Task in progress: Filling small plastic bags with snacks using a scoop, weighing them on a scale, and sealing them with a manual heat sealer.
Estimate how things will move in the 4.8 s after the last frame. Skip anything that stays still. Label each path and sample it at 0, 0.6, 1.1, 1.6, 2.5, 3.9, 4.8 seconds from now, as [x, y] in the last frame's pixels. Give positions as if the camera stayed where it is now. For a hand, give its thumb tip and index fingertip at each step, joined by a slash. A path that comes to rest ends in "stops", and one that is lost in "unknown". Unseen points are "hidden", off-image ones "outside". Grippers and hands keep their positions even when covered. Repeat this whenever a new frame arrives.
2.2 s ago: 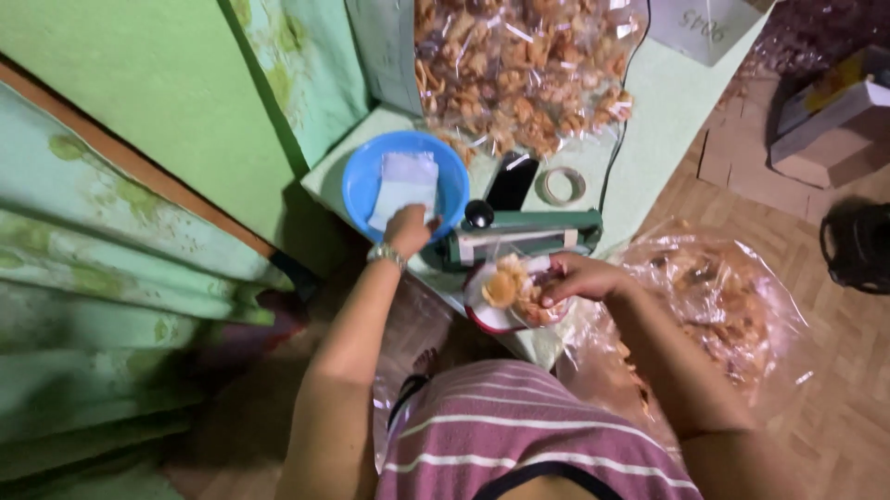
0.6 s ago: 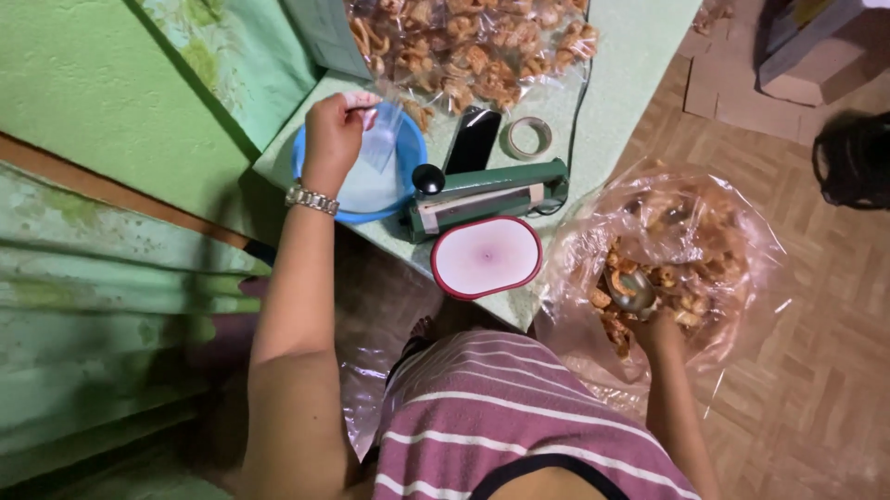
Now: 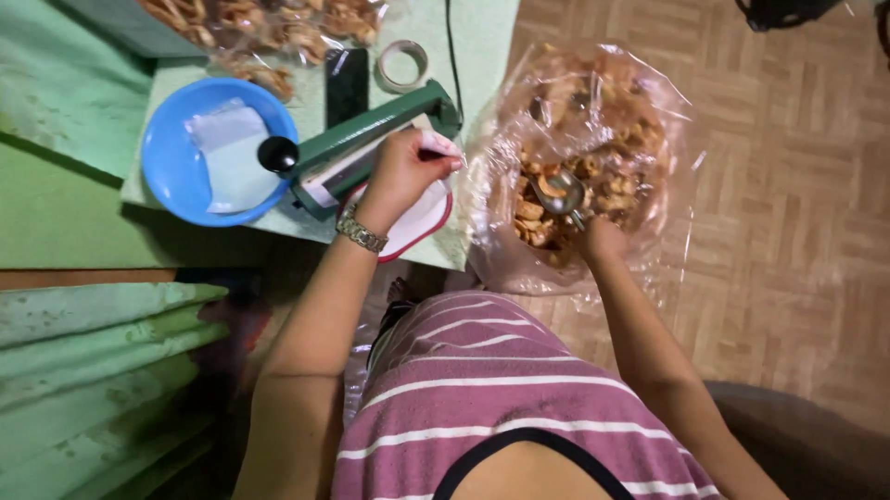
small clear snack bag: [473, 174] [504, 184] [501, 191] [563, 166] [585, 191] [556, 195] [575, 190]
metal scoop: [560, 193] [565, 189] [543, 227] [553, 211] [621, 197] [581, 186] [598, 183]
left hand: [463, 164]/[456, 149] [489, 194]/[494, 167] [478, 195]/[481, 193] [556, 183]/[561, 169] [575, 183]/[575, 180] [544, 189]/[545, 189] [574, 201]/[567, 197]
right hand: [580, 238]/[589, 238] [608, 219]/[613, 216] [584, 240]/[595, 234] [592, 240]/[594, 225] [675, 234]/[687, 222] [643, 219]/[657, 212] [658, 201]/[662, 189]

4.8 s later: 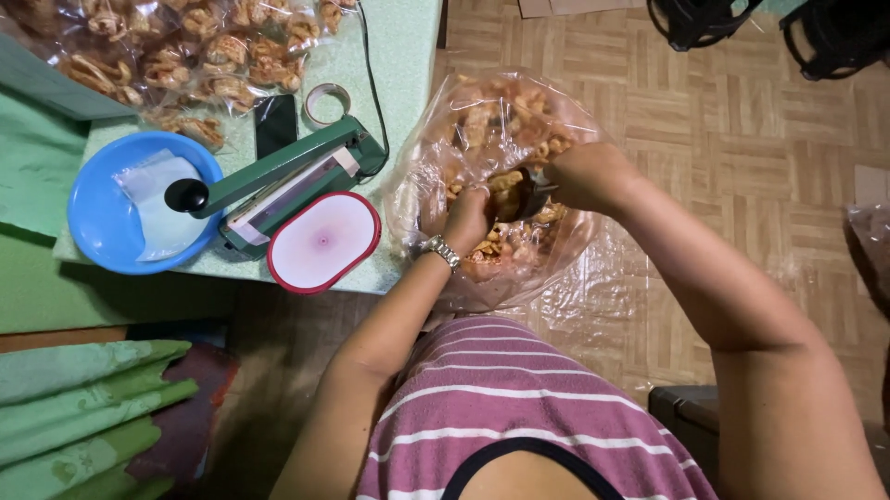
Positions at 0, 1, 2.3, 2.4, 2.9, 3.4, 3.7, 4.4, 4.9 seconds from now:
small clear snack bag: [496, 203] [465, 198] [491, 209] [484, 208] [430, 191] [308, 200] [276, 194] [281, 209] [234, 228]
metal scoop: [516, 194] [507, 203] [497, 210] stops
left hand: [496, 214]/[490, 211] [462, 197]/[462, 187] [494, 224]/[501, 211] [480, 212]/[479, 213] [442, 225]/[431, 177] [352, 232]/[318, 187] [313, 231]/[269, 179] [276, 191]/[266, 185] [205, 226]/[184, 220]
right hand: [558, 203]/[561, 192] [529, 231]/[539, 222] [489, 210]/[504, 165] [484, 211]/[494, 170] [427, 168]/[414, 103] [311, 208]/[313, 180] [295, 217]/[292, 166] [290, 192]/[285, 166] [241, 211]/[232, 192]

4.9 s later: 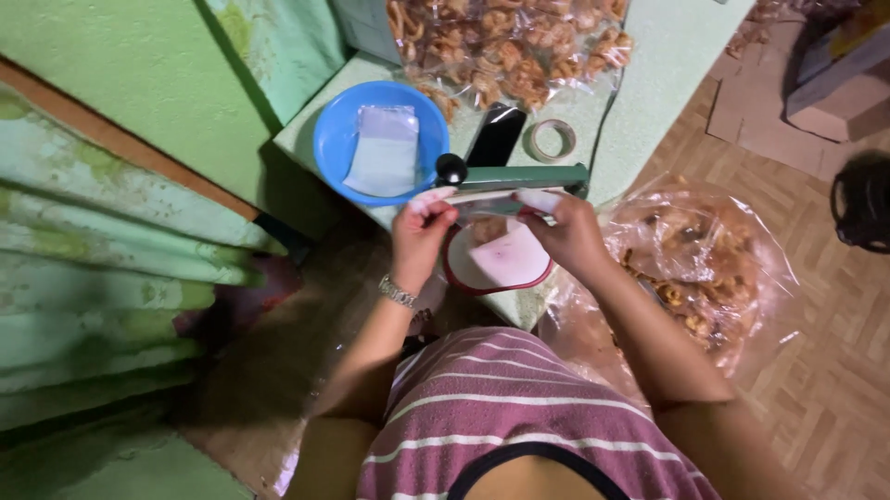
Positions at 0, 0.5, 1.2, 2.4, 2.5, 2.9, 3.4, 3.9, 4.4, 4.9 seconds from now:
small clear snack bag: [488, 226] [454, 238] [501, 257] [492, 244] [491, 245] [492, 247] [495, 248] [532, 183] [520, 132] [520, 132]
left hand: [458, 209]/[448, 196] [392, 210]/[379, 189] [463, 193]/[470, 179] [463, 138]/[448, 157] [464, 139]/[449, 156] [464, 140]/[449, 158] [483, 132]/[465, 150] [419, 148]/[409, 155] [403, 204]/[399, 202] [398, 132]/[393, 126]
right hand: [510, 220]/[516, 202] [428, 177]/[427, 166] [493, 173]/[493, 174] [521, 208]/[526, 211] [502, 225]/[514, 232] [489, 234]/[498, 221] [495, 256]/[499, 247] [536, 204]/[537, 178] [556, 141]/[576, 124] [659, 239]/[670, 224]

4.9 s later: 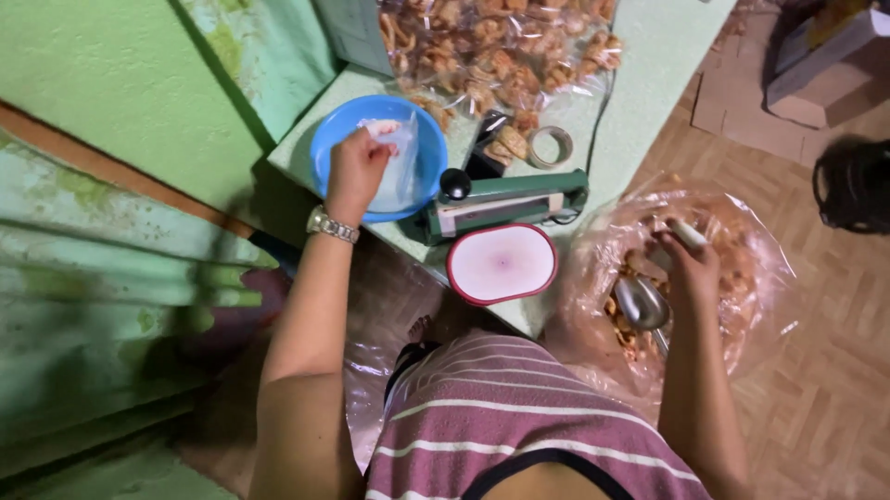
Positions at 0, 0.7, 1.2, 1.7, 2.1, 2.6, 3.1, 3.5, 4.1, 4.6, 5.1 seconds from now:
small clear snack bag: [396, 156] [608, 272] [595, 287] [598, 287] [635, 287] [661, 292] [680, 299] [689, 303] [675, 312] [670, 302] [694, 316]
metal scoop: [641, 303] [635, 300] [642, 296] [628, 317] [611, 326] [642, 318] [691, 320] [727, 324] [706, 313] [700, 306] [746, 334]
left hand: [397, 149]/[392, 143] [608, 274]/[615, 254] [587, 269]/[591, 264] [590, 282]/[592, 268] [622, 277]/[617, 269] [658, 290]/[655, 285] [679, 293]/[680, 284] [679, 301]/[679, 297] [668, 302]/[670, 298] [663, 295]/[667, 290] [692, 313]/[691, 308]
right hand: [659, 240]/[668, 224] [648, 343]/[656, 349] [678, 336]/[680, 338] [660, 348]/[663, 344] [632, 350]/[639, 347] [666, 353]/[674, 348] [713, 361]/[720, 350] [766, 372]/[777, 362] [742, 352]/[765, 351] [747, 341]/[757, 334] [793, 377]/[818, 377]

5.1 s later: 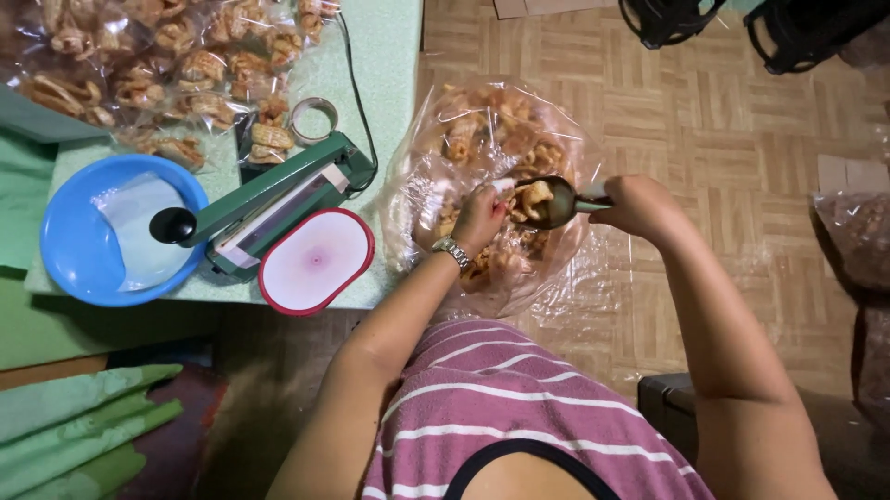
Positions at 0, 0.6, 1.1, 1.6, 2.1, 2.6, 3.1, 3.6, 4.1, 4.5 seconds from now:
small clear snack bag: [508, 208] [478, 218] [494, 222] [475, 222] [450, 216] [451, 217] [454, 214] [446, 214] [444, 212] [450, 207]
metal scoop: [544, 203] [521, 217] [536, 217] [508, 217] [495, 228] [487, 225] [479, 223] [472, 220] stops
left hand: [504, 207]/[501, 203] [466, 210]/[469, 211] [488, 206]/[485, 205] [460, 217]/[462, 216] [435, 210]/[432, 209] [442, 216]/[442, 214] [453, 214]/[450, 214] [440, 207]/[434, 208] [434, 200]/[432, 203] [439, 195]/[436, 196]
right hand: [586, 221]/[609, 208] [562, 241]/[581, 229] [582, 244]/[604, 236] [557, 239]/[561, 231] [521, 255]/[528, 257] [467, 245]/[461, 208] [471, 241]/[462, 220] [470, 163]/[465, 144] [470, 206]/[458, 169] [468, 244]/[446, 215]

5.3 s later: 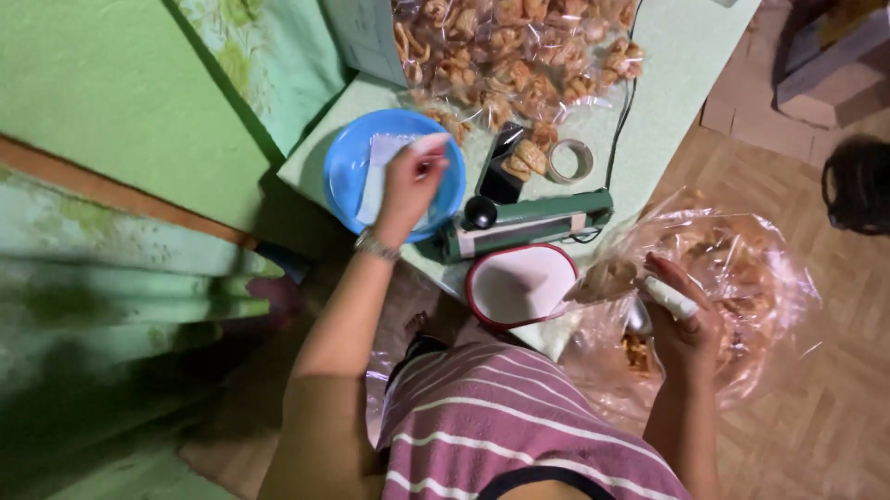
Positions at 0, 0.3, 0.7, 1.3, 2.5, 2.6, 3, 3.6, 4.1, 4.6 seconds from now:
small clear snack bag: [609, 281] [596, 284] [620, 296] [608, 274] [616, 290] [613, 291] [592, 286] [558, 272] [563, 267] [560, 238]
black smartphone: [505, 164] [505, 164] [505, 164] [505, 164] [523, 147] [524, 129] [336, 86] [338, 121] [378, 102] [351, 80]
left hand: [443, 164]/[448, 141] [515, 179]/[513, 152] [528, 134]/[524, 148] [555, 13]/[556, 17] [541, 143]/[519, 118] [535, 112]/[517, 102] [351, 102]/[328, 37] [322, 127]/[327, 95] [363, 109]/[369, 96] [426, 204]/[413, 155]
right hand: [640, 292]/[657, 265] [626, 302]/[647, 276] [644, 321]/[669, 299] [632, 296]/[650, 275] [641, 310]/[658, 291] [639, 309]/[656, 290] [624, 299]/[641, 282] [591, 285]/[602, 267] [588, 282]/[602, 262] [583, 242]/[596, 225]

